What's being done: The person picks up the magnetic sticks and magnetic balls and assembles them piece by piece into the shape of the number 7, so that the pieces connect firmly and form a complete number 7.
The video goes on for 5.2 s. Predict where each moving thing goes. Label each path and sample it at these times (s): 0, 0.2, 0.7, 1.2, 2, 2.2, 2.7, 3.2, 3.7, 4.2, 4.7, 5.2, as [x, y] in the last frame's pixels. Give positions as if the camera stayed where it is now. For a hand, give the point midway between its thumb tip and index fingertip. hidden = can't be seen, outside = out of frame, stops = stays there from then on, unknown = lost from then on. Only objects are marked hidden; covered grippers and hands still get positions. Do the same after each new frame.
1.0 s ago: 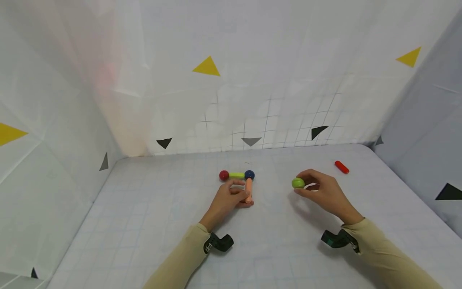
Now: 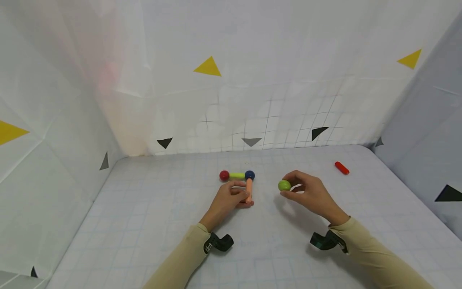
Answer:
green magnetic ball: [284, 185] [281, 187] [276, 190] [270, 193] [261, 198] [260, 199] [258, 201] [253, 204] stops
left hand: [252, 190] [252, 189] [253, 189] [254, 189] [254, 191] [254, 191] [254, 191] [254, 190] [254, 190] [251, 187] [244, 180] [244, 180]
right hand: [287, 188] [285, 189] [278, 193] [272, 196] [263, 201] [262, 202] [261, 203] [257, 207] stops

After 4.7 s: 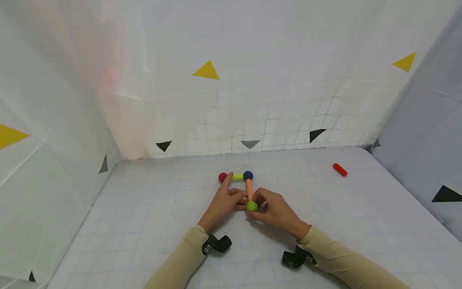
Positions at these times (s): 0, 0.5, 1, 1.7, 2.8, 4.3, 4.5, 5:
green magnetic ball: [252, 206] [252, 207] [248, 206] [249, 205] [249, 206] [260, 195] [261, 191] [261, 189]
left hand: [243, 182] [243, 182] [244, 182] [249, 191] [252, 195] stops
right hand: [255, 209] [254, 209] [251, 209] [252, 208] [252, 209] [264, 197] [265, 193] [265, 190]

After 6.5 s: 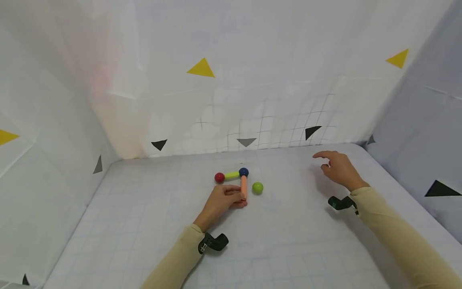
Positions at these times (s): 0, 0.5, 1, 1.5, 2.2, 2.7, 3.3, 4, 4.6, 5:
red magnetic stick: hidden [334, 165] [334, 166] [331, 167] [323, 165] [316, 164] [305, 168] [288, 174] [277, 183] [270, 188]
right hand: [325, 161] [335, 163] [338, 167] [335, 168] [327, 165] [319, 164] [309, 168] [294, 175] [282, 184] [274, 189]

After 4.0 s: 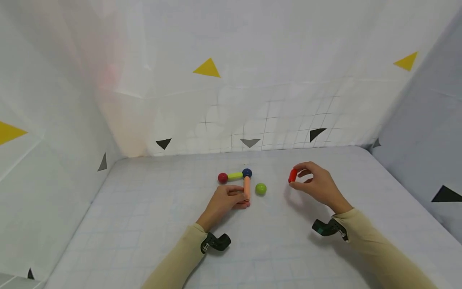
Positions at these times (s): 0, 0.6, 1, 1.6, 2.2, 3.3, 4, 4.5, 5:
red magnetic stick: [292, 176] [281, 185] [273, 190] [261, 202] [252, 208] [248, 207] [256, 208] [262, 204] [259, 207]
right hand: [298, 176] [285, 186] [278, 191] [264, 203] [255, 209] [253, 208] [256, 212] [256, 204] [260, 208]

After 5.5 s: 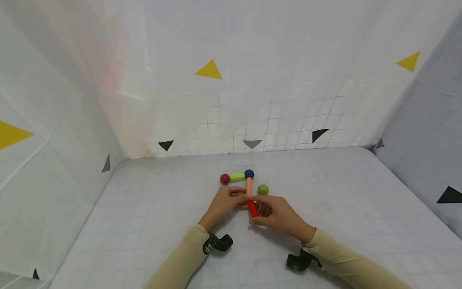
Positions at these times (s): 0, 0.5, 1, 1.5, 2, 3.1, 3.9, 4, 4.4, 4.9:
green magnetic ball: [263, 189] [263, 189] [263, 189] [263, 189] [263, 189] [257, 206] [253, 218] [253, 220] [251, 222] [250, 223]
right hand: [253, 211] [253, 210] [253, 209] [269, 189] [267, 190] [261, 207] [257, 220] [256, 222] [255, 225] [254, 225]

